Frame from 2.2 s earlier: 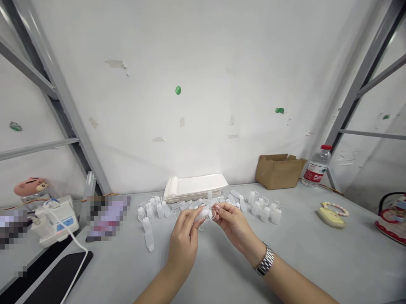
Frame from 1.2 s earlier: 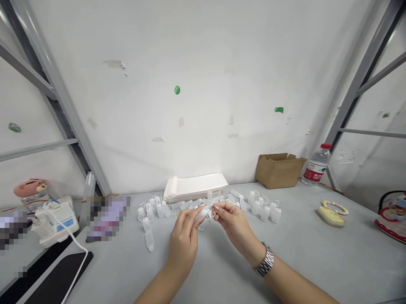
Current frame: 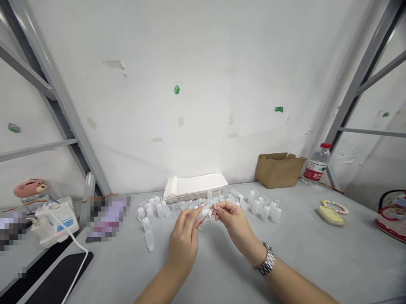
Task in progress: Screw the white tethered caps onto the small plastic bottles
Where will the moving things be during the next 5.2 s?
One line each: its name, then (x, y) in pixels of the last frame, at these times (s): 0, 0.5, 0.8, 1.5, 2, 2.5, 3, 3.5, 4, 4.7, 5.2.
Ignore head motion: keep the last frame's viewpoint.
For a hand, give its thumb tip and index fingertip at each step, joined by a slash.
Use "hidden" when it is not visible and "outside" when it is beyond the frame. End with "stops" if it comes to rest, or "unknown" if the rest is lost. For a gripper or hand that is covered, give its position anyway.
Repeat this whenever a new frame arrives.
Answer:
left hand: (194, 221)/(205, 208) (194, 221)/(205, 208) (194, 222)/(205, 208) (194, 222)/(205, 208) (194, 222)/(204, 208) (196, 222)/(204, 208) (197, 228)/(204, 214) (196, 226)/(202, 212) (197, 217)/(198, 207) (202, 225)/(207, 212) (203, 224)/(207, 212)
right hand: (215, 205)/(214, 210) (214, 206)/(213, 211) (215, 206)/(214, 209) (215, 205)/(214, 210) (215, 205)/(214, 210) (217, 206)/(217, 210) (222, 207)/(224, 215) (221, 207)/(214, 202) (220, 203)/(219, 207) (218, 205)/(220, 214) (217, 205)/(220, 214)

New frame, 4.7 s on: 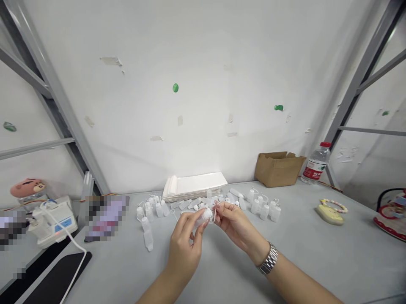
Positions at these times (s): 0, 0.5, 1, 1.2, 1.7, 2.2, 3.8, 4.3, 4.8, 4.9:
small plastic bottle with white tethered cap: (204, 218) (203, 218) (203, 218) (203, 219) (199, 215) (197, 219) (159, 219) stops
small translucent plastic bottle: (148, 241) (148, 241) (148, 241) (148, 241) (148, 241) (148, 241) (148, 241) (160, 227) (172, 211) (181, 208)
left hand: (202, 224)/(206, 211) (202, 223)/(207, 211) (201, 222)/(207, 212) (201, 223)/(208, 213) (201, 216)/(203, 209) (203, 218)/(197, 203) (200, 229)/(206, 221) unknown
right hand: (217, 204)/(219, 214) (217, 204)/(219, 213) (213, 207)/(217, 214) (212, 209)/(217, 216) (218, 199)/(212, 204) (208, 210)/(208, 212) (155, 208)/(162, 204) unknown

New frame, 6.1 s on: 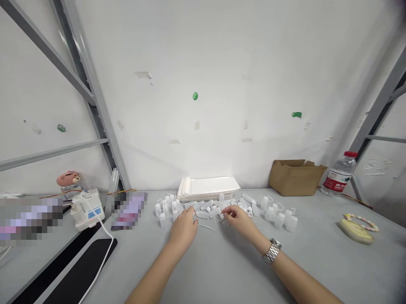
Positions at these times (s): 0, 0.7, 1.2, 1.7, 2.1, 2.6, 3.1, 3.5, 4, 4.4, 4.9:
small translucent plastic bottle: (194, 209) (200, 212) (204, 215) (213, 219) (214, 219) (210, 214) (210, 214) (208, 213) (205, 214) (200, 214) (198, 213)
white tethered cap: hidden hidden (231, 234) (225, 247) (219, 241) (222, 231) (231, 236) (230, 245) (230, 245) (230, 245) (231, 226)
left hand: (195, 220)/(197, 216) (198, 216)/(196, 209) (211, 214)/(212, 210) (220, 222)/(220, 211) (221, 224)/(221, 211) (217, 215)/(216, 206) (216, 213)/(216, 207) (214, 211)/(215, 208) (208, 206)/(211, 211) (201, 203)/(206, 206) (199, 200)/(204, 205)
right hand: (226, 215)/(222, 215) (219, 221)/(215, 222) (219, 213)/(221, 217) (221, 212)/(221, 217) (220, 213)/(222, 214) (220, 213)/(220, 210) (221, 215)/(216, 209) (218, 216)/(216, 214) (220, 212)/(220, 213) (228, 241)/(223, 234) (228, 238)/(231, 234)

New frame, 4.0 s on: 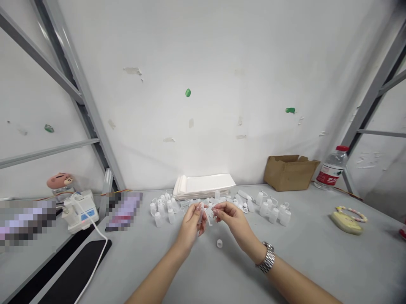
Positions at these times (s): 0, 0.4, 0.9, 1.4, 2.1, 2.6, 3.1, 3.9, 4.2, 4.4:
small translucent plastic bottle: (200, 211) (194, 212) (192, 211) (209, 214) (205, 217) (205, 219) (210, 225) (210, 224) (211, 221) (212, 219)
white tethered cap: (219, 243) (219, 243) (222, 223) (223, 206) (224, 204) (224, 205) (217, 211) stops
left hand: (203, 204)/(206, 209) (196, 201)/(201, 203) (194, 198)/(199, 203) (216, 214)/(215, 214) (210, 207)/(213, 215) (210, 208)/(212, 216) (216, 212)/(218, 221) (215, 213)/(219, 218) (217, 214)/(220, 213) (218, 218)/(217, 208)
right hand: (215, 209)/(214, 210) (223, 238)/(218, 230) (224, 234)/(226, 230) (224, 201)/(223, 205) (226, 201)/(223, 200) (225, 201)/(224, 201) (219, 206)/(216, 209) (218, 210)/(216, 212) stops

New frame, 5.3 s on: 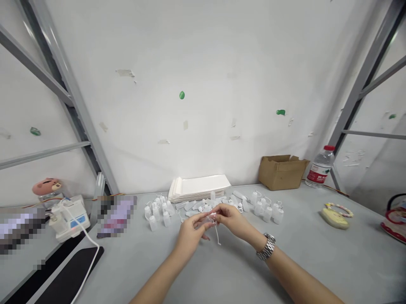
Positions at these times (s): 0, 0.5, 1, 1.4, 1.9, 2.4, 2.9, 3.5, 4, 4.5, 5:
small translucent plastic bottle: (207, 220) (205, 222) (205, 222) (203, 223) (198, 214) (206, 220) (203, 217) (203, 216) (204, 216) stops
white tethered cap: (213, 216) (212, 218) (212, 215) (210, 218) (201, 206) (209, 209) (205, 204) (204, 204) (207, 207) (207, 208) (212, 212)
left hand: (213, 222)/(212, 212) (207, 226)/(211, 215) (211, 223)/(214, 220) (208, 226)/(208, 223) (209, 214)/(200, 216) (207, 211)/(212, 216) (203, 210)/(206, 210) (202, 210)/(206, 209) (209, 211)/(211, 210) (211, 215)/(210, 210) (210, 221)/(211, 205)
right hand: (211, 214)/(211, 216) (211, 215)/(214, 219) (212, 211)/(211, 214) (209, 213)/(211, 215) (210, 216)/(206, 208) (218, 206)/(212, 206) (218, 208)/(219, 206) (217, 211)/(214, 205) (221, 204)/(218, 202) (223, 202)/(219, 200) (221, 204)/(219, 206)

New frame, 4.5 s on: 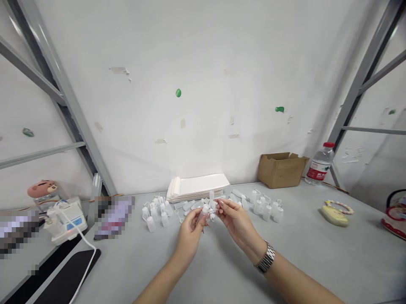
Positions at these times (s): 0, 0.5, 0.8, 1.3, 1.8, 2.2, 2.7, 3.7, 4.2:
white tethered cap: (206, 208) (211, 212) (211, 212) (211, 213) (211, 213) (211, 214) (206, 209) (213, 215) (211, 215)
right hand: (221, 202)/(218, 200) (220, 203)/(217, 205) (219, 204)/(217, 208) (218, 205)/(217, 208) (218, 204)/(217, 210) (216, 204)/(216, 212) (220, 202)/(216, 199) (220, 203)/(221, 206) (219, 202)/(221, 211)

